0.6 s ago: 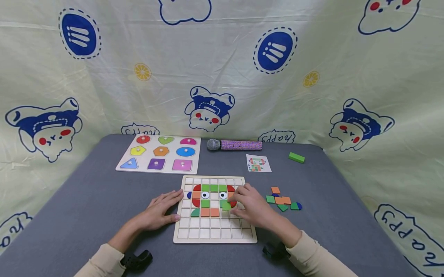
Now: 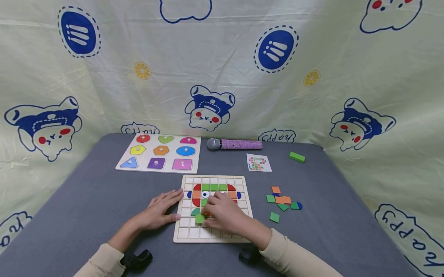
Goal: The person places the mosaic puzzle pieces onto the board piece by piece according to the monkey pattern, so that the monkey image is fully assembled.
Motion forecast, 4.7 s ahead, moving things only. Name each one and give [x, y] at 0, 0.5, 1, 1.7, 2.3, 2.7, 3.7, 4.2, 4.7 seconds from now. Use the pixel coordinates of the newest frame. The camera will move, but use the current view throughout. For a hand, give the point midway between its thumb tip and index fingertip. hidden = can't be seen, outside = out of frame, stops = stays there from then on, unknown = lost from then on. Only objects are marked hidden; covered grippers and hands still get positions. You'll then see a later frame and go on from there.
teal green square tile: [275, 218] [275, 218] [275, 218] [275, 218] [275, 218] [274, 217] [241, 214] [217, 218] [206, 221]
right hand: [210, 218] [205, 220] [210, 217] [253, 211] [278, 216] [282, 218] [249, 214] [226, 218] [216, 219]

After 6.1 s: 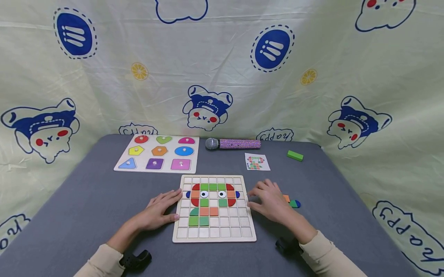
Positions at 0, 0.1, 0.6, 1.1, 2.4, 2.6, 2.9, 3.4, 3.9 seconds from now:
orange square tile: [287, 198] [286, 198] [285, 198] [285, 198] [250, 205] [240, 211] [225, 218] [215, 221] [213, 221]
right hand: [255, 199] [262, 197] [285, 195] [291, 196] [257, 205] [247, 210] [232, 217] [224, 219] [223, 220]

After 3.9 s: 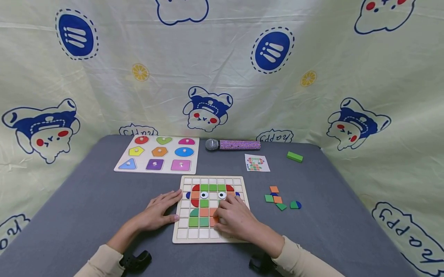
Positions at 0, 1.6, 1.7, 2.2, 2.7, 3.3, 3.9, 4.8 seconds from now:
green quarter-circle tile: [282, 206] [282, 206] [282, 206] [279, 206] [276, 207] [247, 215] [226, 221] [223, 222]
right hand: [222, 220] [290, 207] [290, 207] [286, 205] [283, 207] [254, 216] [233, 221] [230, 221]

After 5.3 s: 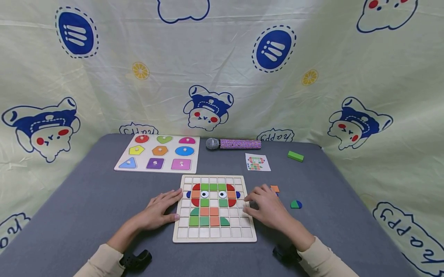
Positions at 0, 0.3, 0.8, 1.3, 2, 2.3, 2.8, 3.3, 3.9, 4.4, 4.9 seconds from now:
orange square tile: [275, 189] [275, 189] [275, 189] [275, 188] [275, 188] [270, 190] [246, 204] [218, 218] [196, 230] stops
right hand: [252, 205] [272, 194] [284, 188] [284, 188] [285, 188] [279, 190] [256, 203] [229, 217] [208, 228] stops

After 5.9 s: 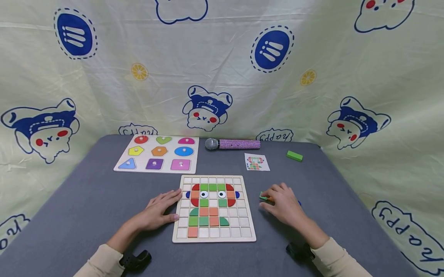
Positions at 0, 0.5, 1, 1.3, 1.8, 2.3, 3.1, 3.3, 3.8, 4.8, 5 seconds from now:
teal green square tile: [263, 195] [263, 195] [263, 196] [259, 195] [241, 207] [216, 225] [204, 231] stops
right hand: [267, 200] [272, 195] [272, 195] [268, 195] [250, 207] [225, 225] [213, 230] [212, 230] [226, 220] [282, 200] [283, 200]

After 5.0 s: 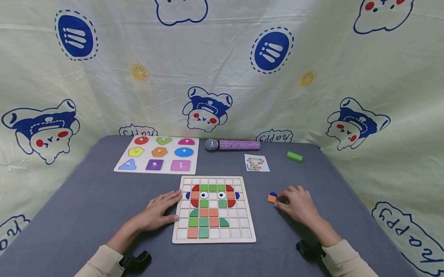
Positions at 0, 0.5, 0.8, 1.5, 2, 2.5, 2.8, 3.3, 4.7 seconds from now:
orange square tile: [272, 199] [272, 199] [272, 198] [252, 208] [227, 226] [214, 232] stops
right hand: [283, 200] [282, 198] [281, 199] [262, 208] [237, 225] [225, 231] [225, 231] [232, 226] [302, 211]

